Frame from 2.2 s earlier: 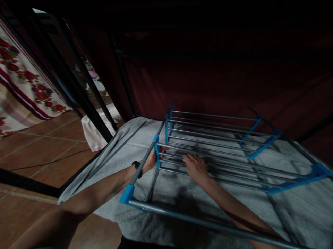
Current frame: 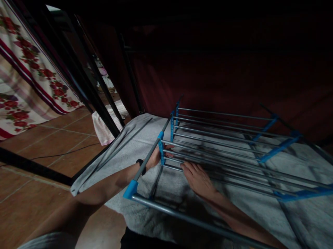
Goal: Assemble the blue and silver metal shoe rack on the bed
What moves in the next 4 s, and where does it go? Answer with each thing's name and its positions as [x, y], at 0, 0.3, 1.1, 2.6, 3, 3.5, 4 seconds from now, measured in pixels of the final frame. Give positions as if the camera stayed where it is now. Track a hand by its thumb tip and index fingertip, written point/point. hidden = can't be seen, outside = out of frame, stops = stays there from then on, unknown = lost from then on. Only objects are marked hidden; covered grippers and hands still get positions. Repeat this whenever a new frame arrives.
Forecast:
left hand: [166, 144]/[171, 145] [167, 145]/[173, 145] [164, 145]/[171, 150] [163, 148]/[171, 153] [164, 150]/[171, 153] [166, 151]/[171, 153] [167, 153]/[171, 154]
right hand: [188, 174]/[181, 166] [188, 167]/[183, 163] [183, 170]/[179, 164] [166, 166]/[164, 161] stops

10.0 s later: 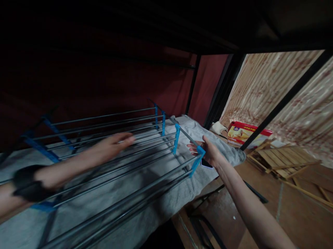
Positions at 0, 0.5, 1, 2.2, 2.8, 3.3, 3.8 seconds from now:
blue and silver metal shoe rack: [121, 152] [119, 153] [119, 147] [118, 147] [120, 159] [118, 161] [117, 162]
right hand: [201, 138]/[190, 143] [183, 131]/[181, 132] [176, 128]/[176, 131] [175, 128]/[174, 129] [178, 127]/[175, 132] stops

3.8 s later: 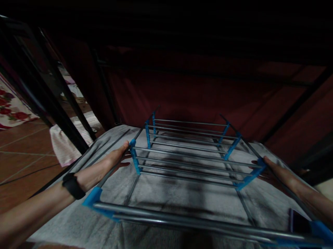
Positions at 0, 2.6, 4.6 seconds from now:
blue and silver metal shoe rack: [191, 165] [186, 157] [189, 150]
right hand: [263, 160]/[253, 162] [193, 124]/[190, 123] [165, 120]/[163, 118]

